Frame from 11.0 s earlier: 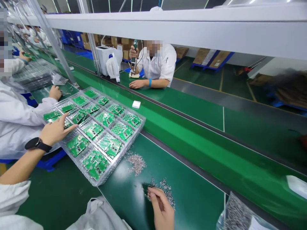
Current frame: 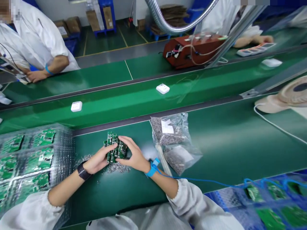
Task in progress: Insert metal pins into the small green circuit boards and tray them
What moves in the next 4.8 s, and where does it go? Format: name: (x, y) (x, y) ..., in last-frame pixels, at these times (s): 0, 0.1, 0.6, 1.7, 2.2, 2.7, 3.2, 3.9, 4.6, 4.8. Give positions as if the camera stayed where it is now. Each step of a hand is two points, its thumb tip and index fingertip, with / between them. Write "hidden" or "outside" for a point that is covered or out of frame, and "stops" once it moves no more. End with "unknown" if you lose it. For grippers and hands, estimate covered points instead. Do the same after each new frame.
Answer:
stack of green circuit boards: (116, 148) (116, 148) (116, 149) (117, 151) (117, 150) (121, 148) (125, 147) (124, 146) (119, 144) (119, 145)
left hand: (119, 144)/(122, 144) (118, 142)/(121, 143) (116, 141)/(121, 140) (115, 137)/(120, 138) (116, 137)/(122, 139) (117, 138)/(121, 138) (121, 144)/(127, 150) (120, 140)/(127, 151) (119, 142)/(118, 133) (118, 141)/(121, 137)
right hand: (117, 159)/(119, 136) (118, 158)/(121, 135) (117, 162)/(116, 140) (114, 164)/(115, 142) (115, 160)/(115, 139) (119, 155)/(121, 135) (120, 154)/(121, 133) (122, 150)/(124, 132) (121, 152)/(120, 135) (122, 152)/(119, 136)

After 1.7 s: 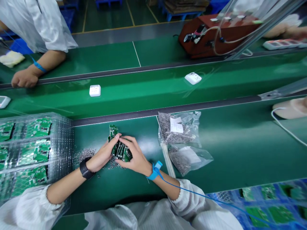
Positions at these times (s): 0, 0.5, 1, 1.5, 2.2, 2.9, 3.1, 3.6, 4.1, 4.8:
stack of green circuit boards: (120, 148) (120, 147) (125, 145) (129, 144) (129, 144) (123, 141) (122, 142) (121, 142) (125, 144) (123, 147)
left hand: (119, 133)/(124, 133) (120, 133)/(126, 135) (121, 134)/(124, 133) (126, 142)/(130, 146) (125, 137)/(130, 149) (123, 138)/(121, 127) (123, 137)/(124, 132) (122, 134)/(123, 131) (121, 135)/(122, 134) (119, 131)/(126, 138)
right hand: (116, 161)/(118, 138) (117, 157)/(119, 136) (122, 153)/(126, 132) (123, 151)/(126, 129) (126, 147)/(130, 128) (124, 149)/(124, 131) (125, 148)/(123, 132) (121, 154)/(119, 136) (123, 149)/(126, 134) (119, 154)/(119, 142)

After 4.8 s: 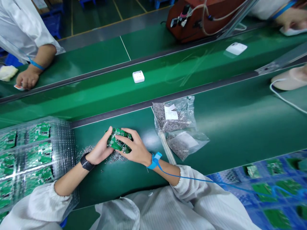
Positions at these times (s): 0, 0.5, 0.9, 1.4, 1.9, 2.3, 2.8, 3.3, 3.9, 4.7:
stack of green circuit boards: (120, 141) (119, 142) (120, 138) (123, 145) (122, 144) (122, 145) (122, 145) (121, 149) (123, 149) (119, 147)
left hand: (113, 126)/(122, 132) (119, 135)/(124, 135) (119, 136)/(120, 132) (122, 136)/(126, 134) (121, 136)/(124, 130) (124, 138)/(124, 132) (122, 133)/(126, 133) (118, 131)/(125, 131) (121, 135)/(126, 135) (115, 128)/(124, 131)
right hand: (117, 148)/(115, 136) (116, 152)/(113, 138) (119, 148)/(124, 127) (116, 154)/(120, 133) (118, 150)/(116, 133) (118, 151)/(118, 134) (117, 153)/(119, 133) (117, 154)/(117, 140) (118, 153)/(119, 137) (117, 154)/(111, 140)

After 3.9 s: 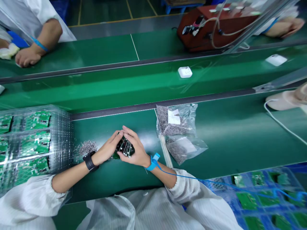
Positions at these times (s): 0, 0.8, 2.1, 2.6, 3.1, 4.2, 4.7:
stack of green circuit boards: (124, 146) (121, 145) (123, 142) (123, 143) (128, 139) (123, 142) (126, 141)
left hand: (124, 133)/(128, 133) (119, 125)/(126, 129) (121, 128)/(127, 127) (122, 128)/(129, 129) (124, 130)/(127, 127) (129, 139)/(129, 133) (128, 141)/(129, 131)
right hand: (119, 151)/(124, 133) (117, 151)/(115, 136) (116, 150)/(121, 129) (118, 151)/(124, 132) (120, 146)/(132, 123) (115, 160)/(122, 125) (117, 152)/(126, 125)

